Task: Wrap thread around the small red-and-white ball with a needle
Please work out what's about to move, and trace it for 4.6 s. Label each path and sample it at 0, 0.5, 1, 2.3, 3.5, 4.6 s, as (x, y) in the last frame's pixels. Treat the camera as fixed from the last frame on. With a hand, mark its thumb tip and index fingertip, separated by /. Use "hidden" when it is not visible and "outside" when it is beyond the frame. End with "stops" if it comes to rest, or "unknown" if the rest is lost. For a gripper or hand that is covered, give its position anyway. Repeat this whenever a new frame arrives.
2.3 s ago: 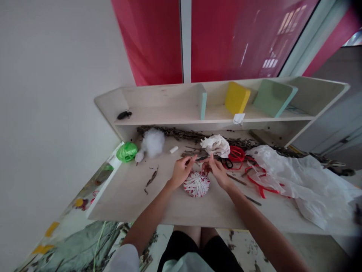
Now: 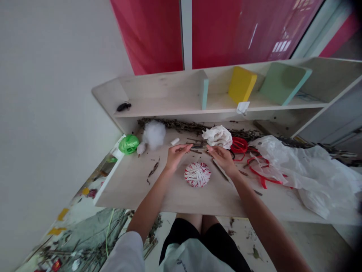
red-and-white wrapped ball: (197, 175) (197, 175) (197, 175) (199, 181) (193, 164) (188, 153)
stick wound with dark thread: (197, 146) (202, 150) (216, 173) stops
left hand: (191, 146)/(191, 145) (198, 150)/(197, 149) (192, 146)/(189, 143) (204, 191)/(200, 170) (202, 168)/(194, 153) (189, 146)/(188, 143)
right hand: (209, 149)/(207, 150) (203, 153)/(202, 158) (203, 141)/(204, 146) (197, 134)/(201, 139) (201, 158)/(207, 164) (200, 166)/(202, 161)

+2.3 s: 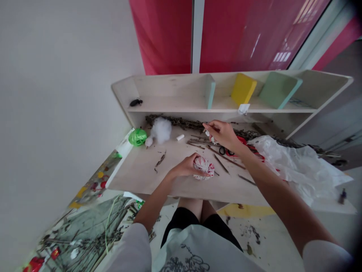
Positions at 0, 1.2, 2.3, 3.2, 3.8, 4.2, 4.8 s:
red-and-white wrapped ball: (203, 168) (199, 153) (194, 144) (190, 141) (201, 152) (203, 152) (188, 142)
left hand: (207, 176)/(203, 160) (206, 156)/(199, 145) (195, 138)/(194, 137) (196, 143)/(188, 135) (203, 149)/(203, 145) (205, 149)/(203, 143) (188, 136)/(186, 136)
right hand: (204, 125)/(207, 132) (207, 144)/(211, 151) (204, 156)/(205, 153) (199, 147)/(202, 153) (204, 131)/(205, 137) (206, 135)/(207, 142) (193, 150)/(195, 155)

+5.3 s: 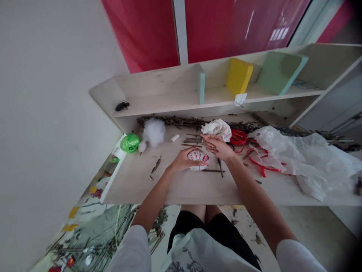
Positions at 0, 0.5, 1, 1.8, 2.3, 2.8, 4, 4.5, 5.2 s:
red-and-white wrapped ball: (198, 159) (178, 141) (190, 150) (181, 144) (188, 153) (194, 159) (189, 153) (193, 161) hidden
left hand: (204, 165)/(202, 153) (170, 134)/(174, 132) (195, 149)/(192, 143) (173, 136)/(178, 135) (190, 144)/(190, 144) (189, 145)/(194, 146) (191, 145)/(189, 144) (192, 146)/(195, 146) unknown
right hand: (204, 138)/(203, 142) (194, 146)/(196, 150) (195, 144)/(198, 149) (192, 151)/(193, 154) (192, 149)/(195, 154) (196, 141)/(198, 146) (194, 146)/(196, 151) (197, 142)/(200, 146) (188, 154)/(190, 158)

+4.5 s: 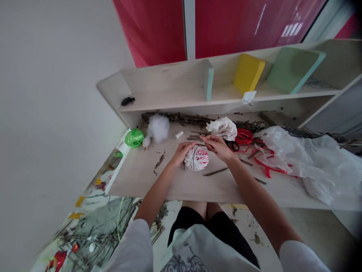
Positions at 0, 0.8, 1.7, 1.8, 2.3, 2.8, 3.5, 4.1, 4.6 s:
red-and-white wrapped ball: (197, 158) hidden (189, 145) (195, 149) (194, 148) (184, 137) (195, 148) (190, 142) (179, 136)
right hand: (202, 139)/(204, 143) (192, 151)/(194, 155) (202, 140)/(201, 144) (205, 138)/(203, 140) (201, 140)/(203, 144) (197, 143)/(201, 147) (205, 136)/(203, 138) (199, 142)/(200, 145) (194, 147)/(196, 150)

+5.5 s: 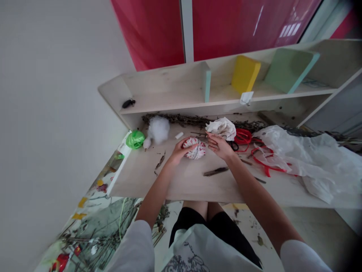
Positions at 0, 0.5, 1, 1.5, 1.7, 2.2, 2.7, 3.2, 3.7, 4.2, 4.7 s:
red-and-white wrapped ball: (195, 148) (182, 137) (183, 140) (195, 150) (196, 153) (176, 136) (189, 145) (198, 153) (180, 135) (189, 145) (198, 156)
left hand: (196, 146)/(193, 138) (175, 134)/(179, 131) (186, 138)/(181, 134) (195, 147)/(196, 141) (196, 149)/(198, 146) (169, 133)/(178, 132) (191, 141)/(188, 136) (197, 152)/(199, 145) (172, 134)/(178, 131) (193, 143)/(189, 137) (197, 151)/(200, 148)
right hand: (208, 135)/(206, 135) (200, 142)/(202, 145) (191, 152)/(193, 155) (203, 139)/(205, 142) (202, 140)/(204, 143) (198, 142)/(201, 146) (199, 142)/(202, 146) (202, 138)/(205, 143) (195, 146)/(198, 149) (198, 145)/(200, 149) (201, 141)/(204, 145)

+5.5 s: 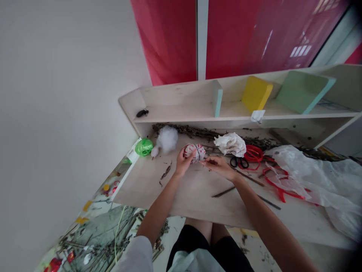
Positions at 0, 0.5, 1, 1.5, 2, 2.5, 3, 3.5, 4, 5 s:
red-and-white wrapped ball: (195, 153) (205, 171) (194, 151) (205, 165) (197, 152) (205, 168) (188, 147) (207, 167) (200, 163) (203, 165)
left hand: (196, 151)/(192, 147) (203, 165)/(206, 163) (191, 148)/(191, 147) (202, 158)/(204, 156) (191, 148)/(192, 147) (206, 163)/(206, 159) (182, 145)/(186, 143) (207, 161)/(207, 158) (194, 151)/(199, 152) (206, 163)/(205, 155)
right hand: (202, 163)/(206, 167) (208, 157)/(210, 160) (202, 164)/(204, 167) (211, 153)/(213, 157) (201, 164)/(203, 167) (211, 153)/(212, 157) (201, 163)/(203, 166) (213, 152)/(216, 158) (208, 154)/(210, 158) (226, 146)/(226, 151)

